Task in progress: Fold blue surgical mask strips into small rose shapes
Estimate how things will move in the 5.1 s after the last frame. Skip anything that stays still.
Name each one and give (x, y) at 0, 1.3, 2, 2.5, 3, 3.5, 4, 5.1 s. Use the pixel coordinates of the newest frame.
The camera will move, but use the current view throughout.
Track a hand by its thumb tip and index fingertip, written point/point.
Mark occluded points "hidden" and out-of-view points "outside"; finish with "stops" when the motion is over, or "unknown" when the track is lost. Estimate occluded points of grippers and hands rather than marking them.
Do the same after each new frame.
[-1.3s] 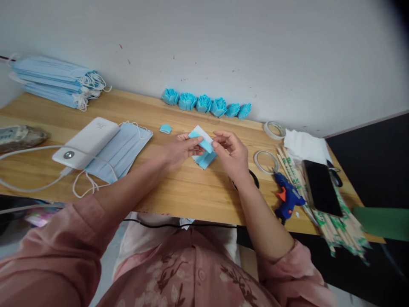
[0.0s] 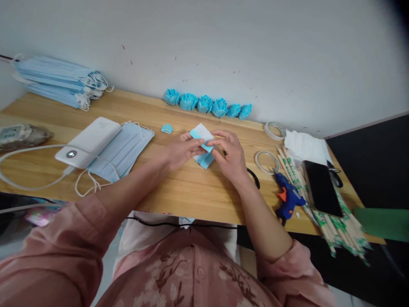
blue and white mask piece: (203, 136) (215, 150) (203, 131) (201, 134) (204, 140) stops
left hand: (207, 140)/(206, 138) (212, 159)/(216, 140) (209, 140)/(209, 138) (206, 136)/(205, 139) (210, 142)/(209, 143) (206, 138)/(206, 138) (211, 141)/(210, 142) (210, 143)/(210, 142)
right hand: (213, 148)/(206, 146) (209, 146)/(213, 127) (213, 146)/(207, 143) (210, 146)/(207, 147) (216, 143)/(216, 134) (210, 150)/(206, 144) (211, 145)/(211, 146) (212, 144)/(215, 132)

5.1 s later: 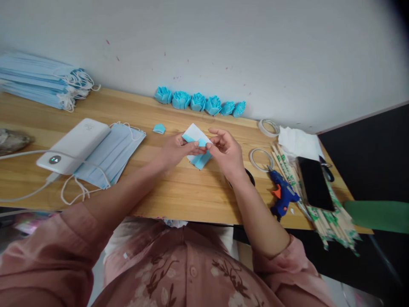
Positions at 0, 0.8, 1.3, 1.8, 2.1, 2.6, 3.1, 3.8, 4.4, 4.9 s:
blue and white mask piece: (196, 137) (207, 137) (205, 148) (199, 149) (198, 148) (199, 149) (199, 148) (203, 138) stops
left hand: (204, 143)/(203, 142) (206, 146)/(204, 148) (202, 147)/(196, 157) (197, 141)/(195, 152) (198, 139)/(197, 150) (202, 139)/(197, 151) (200, 139)/(197, 148) (202, 142)/(199, 148) (201, 141)/(200, 148) (199, 143)/(199, 152)
right hand: (205, 144)/(208, 132) (205, 143)/(209, 127) (209, 141)/(210, 139) (209, 146)/(206, 145) (208, 148)/(202, 147) (208, 149)/(201, 148) (207, 140)/(205, 146) (218, 135)/(216, 134) (208, 143)/(208, 146) (209, 144)/(211, 147)

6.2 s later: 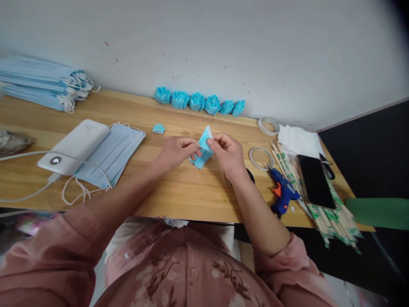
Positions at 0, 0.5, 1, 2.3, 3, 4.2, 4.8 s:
blue and white mask piece: (206, 139) (206, 138) (202, 141) (200, 142) (202, 145) (195, 139) (195, 136)
left hand: (199, 145)/(198, 153) (203, 144)/(200, 150) (198, 135)/(195, 145) (201, 138)/(194, 149) (202, 141)/(195, 151) (194, 133)/(193, 140) (196, 134)/(195, 141)
right hand: (207, 140)/(208, 145) (208, 138)/(209, 144) (202, 142)/(208, 149) (204, 143)/(207, 149) (203, 140)/(207, 143) (199, 148)/(191, 139) (198, 144)/(197, 144)

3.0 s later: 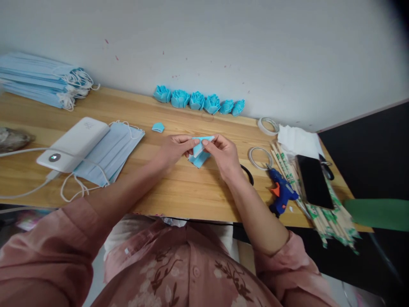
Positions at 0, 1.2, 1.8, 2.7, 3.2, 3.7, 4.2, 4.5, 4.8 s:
blue and white mask piece: (201, 144) (194, 138) (195, 134) (199, 134) (199, 135) (199, 139) (198, 142) stops
left hand: (201, 140)/(194, 150) (193, 132)/(192, 139) (195, 133)/(194, 140) (197, 134)/(196, 141) (201, 140)/(198, 142) (200, 141)/(198, 143) (201, 145)/(199, 149) stops
right hand: (202, 139)/(207, 142) (198, 147)/(191, 138) (197, 143)/(196, 143) (199, 140)/(203, 134) (200, 140)/(203, 143) (204, 136)/(204, 141) (202, 138)/(206, 140) (205, 140)/(207, 137) (205, 141)/(204, 142)

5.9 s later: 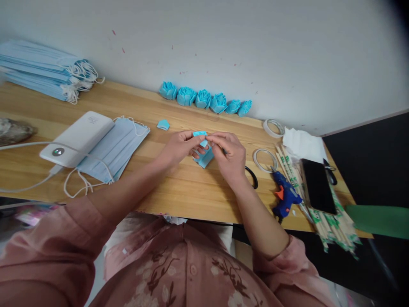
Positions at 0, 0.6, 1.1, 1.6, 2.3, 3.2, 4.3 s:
left hand: (208, 137)/(205, 141) (206, 148)/(201, 151) (205, 140)/(202, 141) (206, 139)/(202, 140) (207, 139)/(203, 145) (210, 142)/(205, 143) (209, 145)/(203, 148)
right hand: (214, 143)/(202, 140) (210, 145)/(208, 135) (216, 139)/(215, 137) (208, 143)/(207, 145) (209, 143)/(210, 147) (208, 142)/(210, 147) (209, 143)/(207, 140)

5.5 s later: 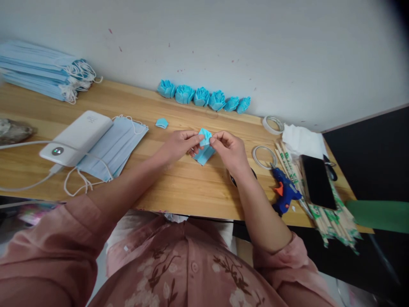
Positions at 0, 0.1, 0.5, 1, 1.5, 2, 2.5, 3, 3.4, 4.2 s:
blue and white mask piece: (204, 137) (205, 137) (205, 137) (204, 136) (204, 137) (205, 138) (203, 137) (205, 142) (204, 140) (204, 148)
left hand: (206, 137)/(201, 145) (206, 138)/(202, 146) (203, 140)/(202, 147) (206, 143)/(201, 149) (204, 146)/(199, 149) (205, 146)/(200, 149) (203, 145)/(198, 148) (203, 150)/(196, 151) (201, 148)/(195, 150) (200, 152)/(192, 154)
right hand: (209, 139)/(211, 144) (210, 139)/(212, 144) (210, 138)/(212, 143) (210, 138)/(212, 143) (212, 137)/(210, 141) (213, 138)/(211, 143) (211, 140)/(208, 135) (207, 146)/(204, 134) (210, 145)/(207, 133) (209, 151)/(205, 149)

